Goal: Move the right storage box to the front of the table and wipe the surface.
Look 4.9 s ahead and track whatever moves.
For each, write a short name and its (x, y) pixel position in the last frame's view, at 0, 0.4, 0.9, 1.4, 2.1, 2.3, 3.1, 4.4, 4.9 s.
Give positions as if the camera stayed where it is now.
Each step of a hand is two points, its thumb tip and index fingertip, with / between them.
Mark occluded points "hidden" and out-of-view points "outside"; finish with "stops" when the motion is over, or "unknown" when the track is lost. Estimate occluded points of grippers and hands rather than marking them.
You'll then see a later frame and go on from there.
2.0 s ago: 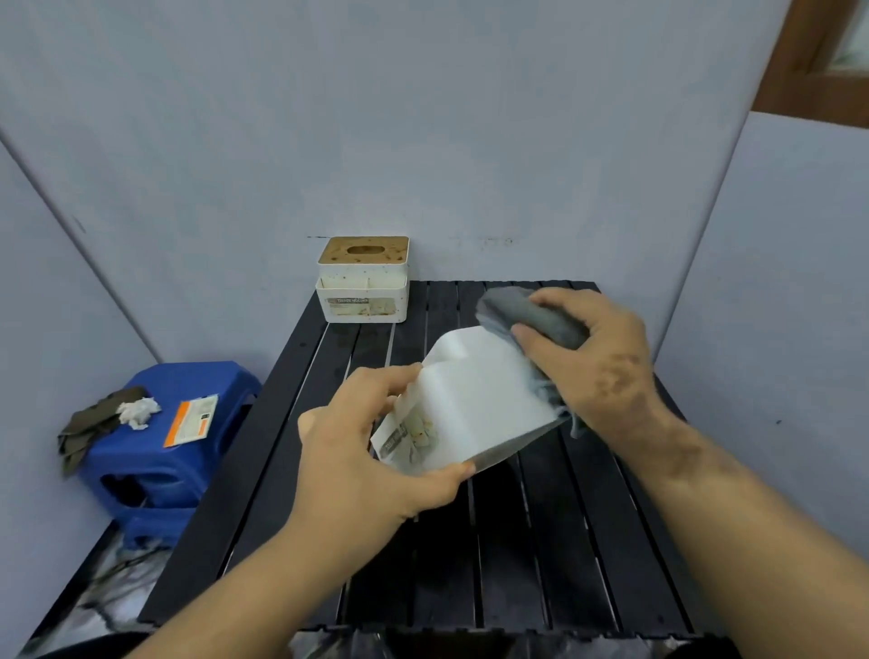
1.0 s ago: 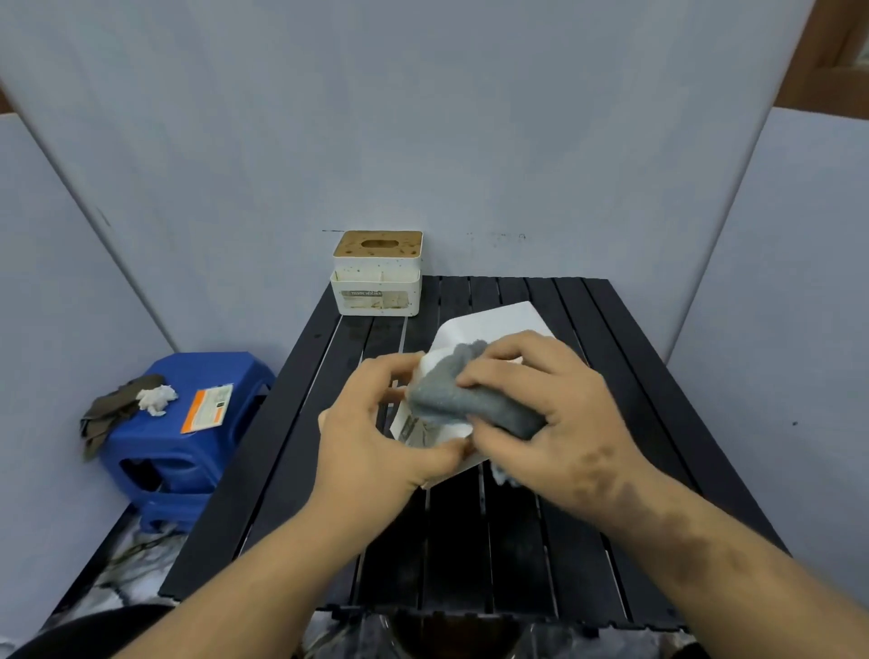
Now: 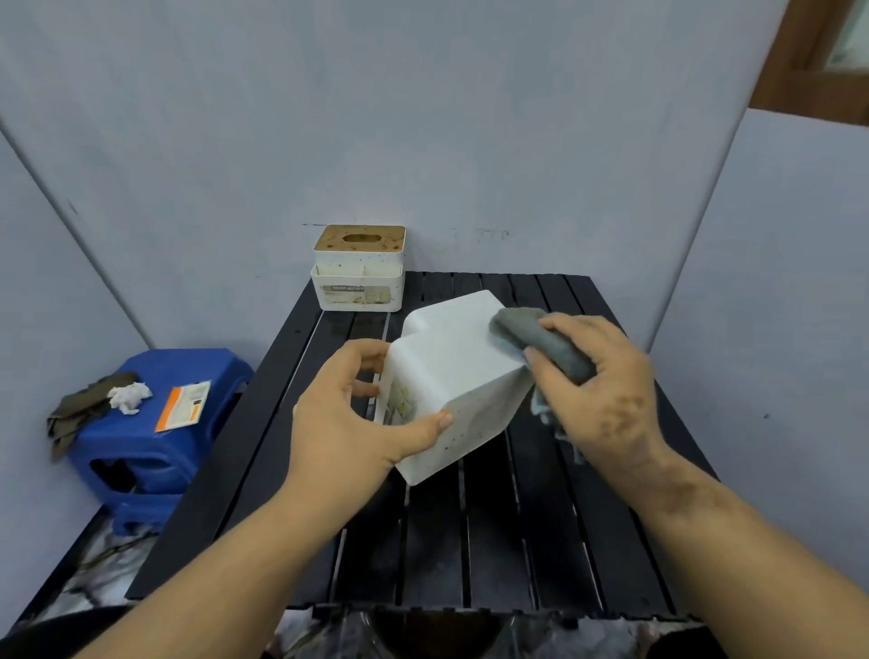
white tissue box with wooden lid: (455, 385) (467, 385) (457, 383) (465, 391) (466, 395) (477, 386) (470, 407) (467, 408) (476, 410)
gray cleaning cloth: (543, 344) (533, 327) (492, 359) (586, 355) (598, 402) (601, 407) (541, 369) (485, 331) (524, 326)
left hand: (450, 427)/(407, 360) (472, 467)/(440, 370) (439, 439)/(403, 361) (419, 410)/(388, 352) (544, 370)/(500, 312) (533, 360)/(500, 290) (466, 456)/(403, 352) (472, 480)/(429, 365) (477, 493)/(436, 370)
right hand: (521, 351)/(525, 320) (517, 334)/(526, 302) (488, 372)/(490, 337) (579, 355)/(586, 345) (580, 391)/(589, 388) (584, 399)/(594, 396) (533, 373)/(531, 348) (487, 343)/(474, 316) (518, 339)/(512, 313)

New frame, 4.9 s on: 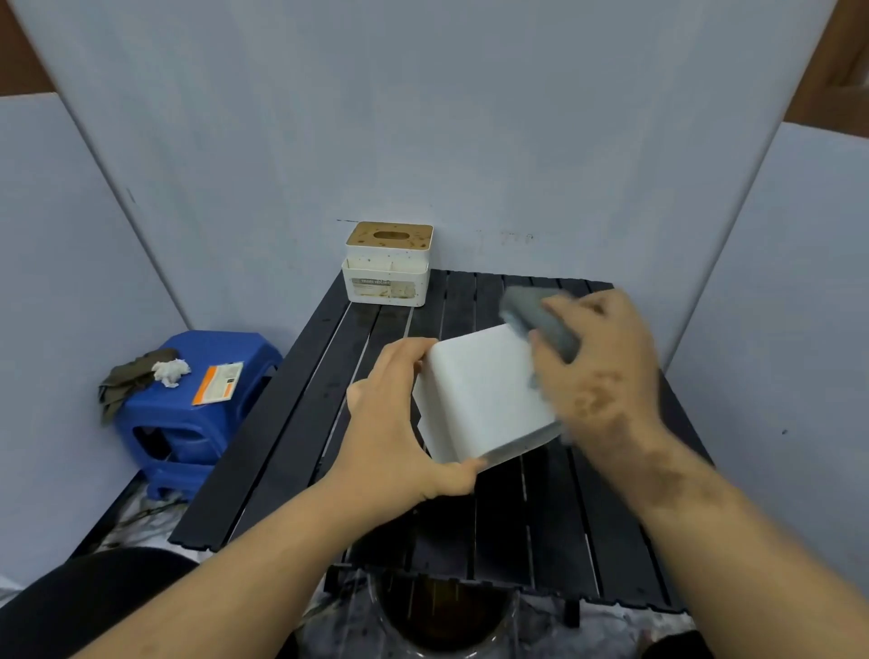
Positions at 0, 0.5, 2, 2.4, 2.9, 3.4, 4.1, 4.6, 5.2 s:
white tissue box with wooden lid: (489, 394) (494, 377) (487, 397) (495, 397) (510, 394) (504, 397) (498, 395) (514, 405) (473, 419)
gray cleaning cloth: (539, 321) (464, 422) (517, 336) (556, 319) (604, 346) (682, 418) (643, 501) (684, 421) (555, 356)
left hand: (485, 470)/(454, 355) (472, 454)/(442, 349) (492, 465)/(453, 353) (487, 466)/(452, 352) (475, 448)/(441, 337) (486, 408)/(418, 295) (564, 382)/(526, 317) (477, 436)/(463, 305) (477, 453)/(428, 339)
right hand: (533, 333)/(529, 308) (483, 444)/(455, 410) (522, 355)/(518, 318) (557, 332)/(559, 301) (603, 349)/(597, 340) (690, 416)/(679, 411) (648, 495)/(633, 481) (697, 422)/(687, 415) (552, 360)/(536, 343)

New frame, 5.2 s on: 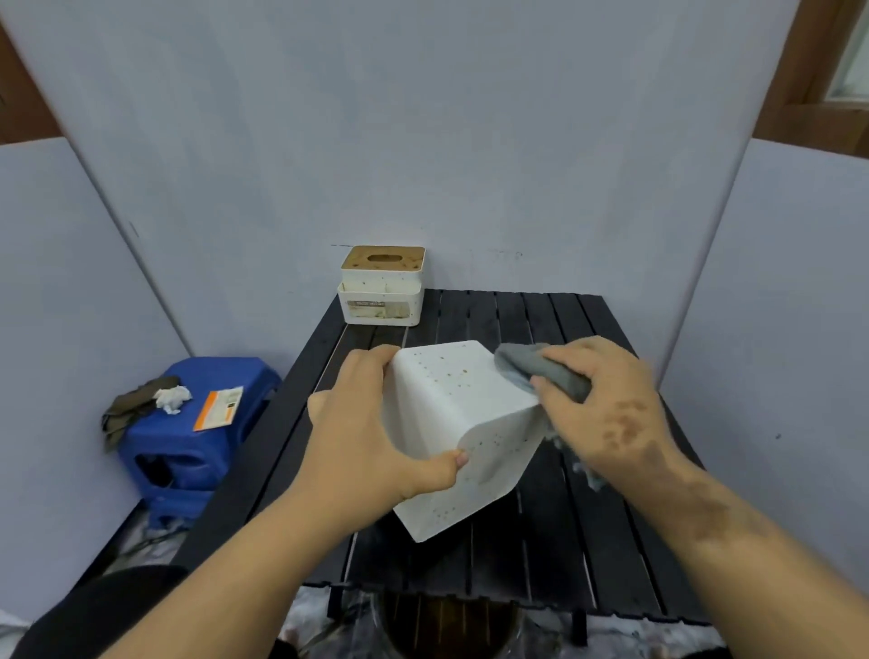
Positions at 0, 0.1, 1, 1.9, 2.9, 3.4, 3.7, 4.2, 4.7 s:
white tissue box with wooden lid: (462, 435) (447, 438) (470, 428) (461, 439) (444, 450) (445, 440) (451, 439) (458, 442) (471, 425)
gray cleaning cloth: (540, 371) (464, 390) (514, 340) (479, 351) (448, 384) (492, 400) (462, 426) (458, 393) (445, 429)
left hand: (465, 468)/(417, 359) (465, 468)/(417, 361) (490, 497)/(437, 371) (501, 506)/(448, 374) (465, 486)/(428, 368) (450, 489)/(412, 383) (446, 493)/(408, 383) (469, 516)/(421, 387) (450, 485)/(413, 377)
right hand: (537, 374)/(522, 359) (470, 403)/(450, 375) (506, 344)/(497, 327) (464, 362)/(470, 342) (448, 394)/(434, 368) (490, 416)/(479, 383) (465, 445)/(453, 407) (455, 410)/(450, 372) (455, 458)/(440, 415)

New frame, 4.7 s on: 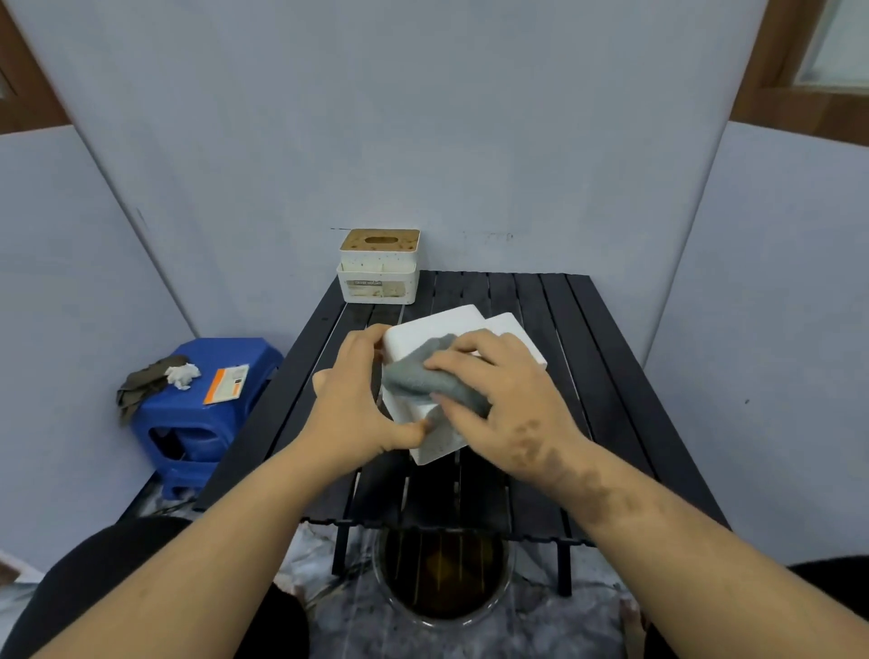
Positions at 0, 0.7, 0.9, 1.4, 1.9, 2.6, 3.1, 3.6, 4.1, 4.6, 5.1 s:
white tissue box with wooden lid: (455, 376) (463, 382) (464, 383) (460, 376) (436, 386) (434, 384) (444, 385) (461, 370) (442, 374) (440, 380) (440, 381)
gray cleaning cloth: (432, 378) (572, 424) (571, 426) (579, 419) (523, 368) (497, 343) (508, 344) (531, 336) (547, 357) (538, 356) (467, 341)
left hand: (437, 426)/(405, 337) (502, 362)/(455, 320) (504, 361)/(466, 320) (438, 396)/(431, 298) (431, 423)/(404, 318) (417, 453)/(405, 331) (450, 456)/(411, 311) (474, 424)/(426, 300) (436, 400)/(404, 312) (416, 364)/(378, 339) (423, 359)/(421, 387)
right hand: (440, 402)/(427, 366) (568, 428)/(574, 416) (567, 434)/(575, 419) (572, 418)/(582, 414) (509, 365)/(516, 348) (485, 349)/(493, 325) (493, 337)/(501, 316) (516, 331)/(522, 314) (538, 349)/(542, 349) (532, 327)/(537, 330) (461, 350)/(464, 323)

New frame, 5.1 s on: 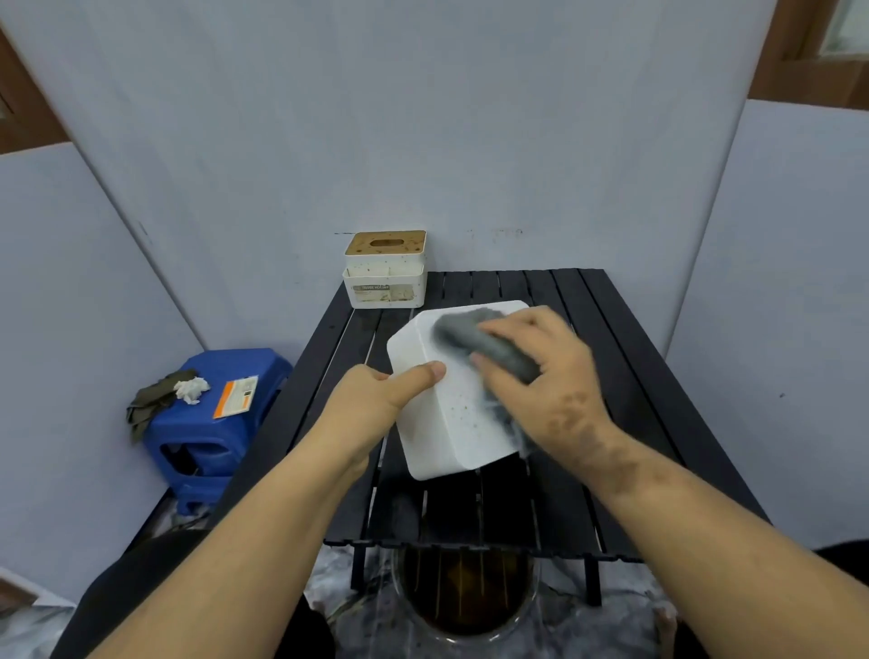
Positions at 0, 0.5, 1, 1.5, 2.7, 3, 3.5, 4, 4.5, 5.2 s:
gray cleaning cloth: (485, 347) (510, 317) (435, 359) (523, 345) (432, 449) (464, 425) (461, 417) (536, 347) (425, 347) (509, 346)
left hand: (438, 366)/(437, 397) (442, 373)/(432, 402) (440, 375)/(423, 409) (423, 369)/(418, 397) (414, 368)/(408, 396) (411, 367)/(406, 390) (415, 362)/(409, 389) (437, 369)/(406, 406) (444, 378)/(410, 400) (443, 378)/(403, 382)
right hand: (479, 356)/(481, 326) (512, 324)/(504, 299) (465, 381)/(432, 344) (521, 346)/(513, 318) (460, 472)/(432, 440) (476, 445)/(456, 414) (477, 431)/(455, 402) (528, 338)/(523, 325) (449, 362)/(421, 323) (515, 357)/(503, 318)

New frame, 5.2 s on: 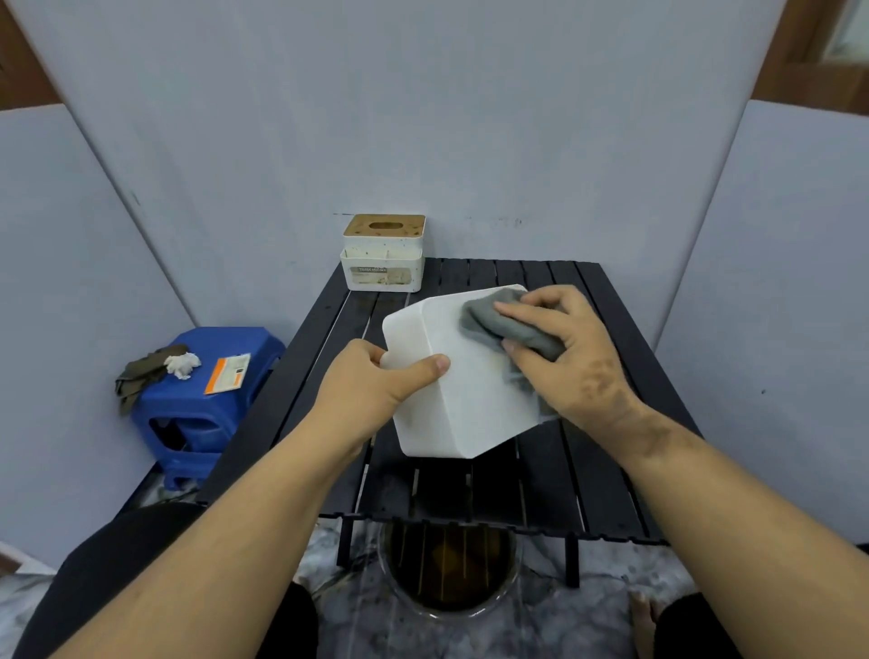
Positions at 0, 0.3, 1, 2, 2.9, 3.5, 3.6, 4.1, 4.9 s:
white tissue box with wooden lid: (464, 371) (461, 368) (456, 373) (458, 376) (483, 380) (476, 402) (481, 406) (490, 410) (499, 425)
gray cleaning cloth: (506, 329) (520, 340) (503, 351) (472, 331) (593, 373) (594, 363) (582, 347) (522, 359) (496, 326)
left hand: (441, 358)/(400, 360) (430, 352)/(396, 360) (434, 360)/(398, 368) (441, 364)/(402, 367) (426, 445)/(419, 327) (424, 458)/(418, 378) (422, 461)/(423, 382) (428, 461)/(434, 383) (428, 484)/(450, 418)
right hand: (512, 341)/(502, 301) (526, 349)/(514, 316) (520, 350)/(512, 314) (476, 358)/(476, 309) (576, 365)/(579, 327) (577, 354)/(582, 314) (564, 358)/(563, 310) (525, 386)/(501, 338) (491, 329)/(480, 297)

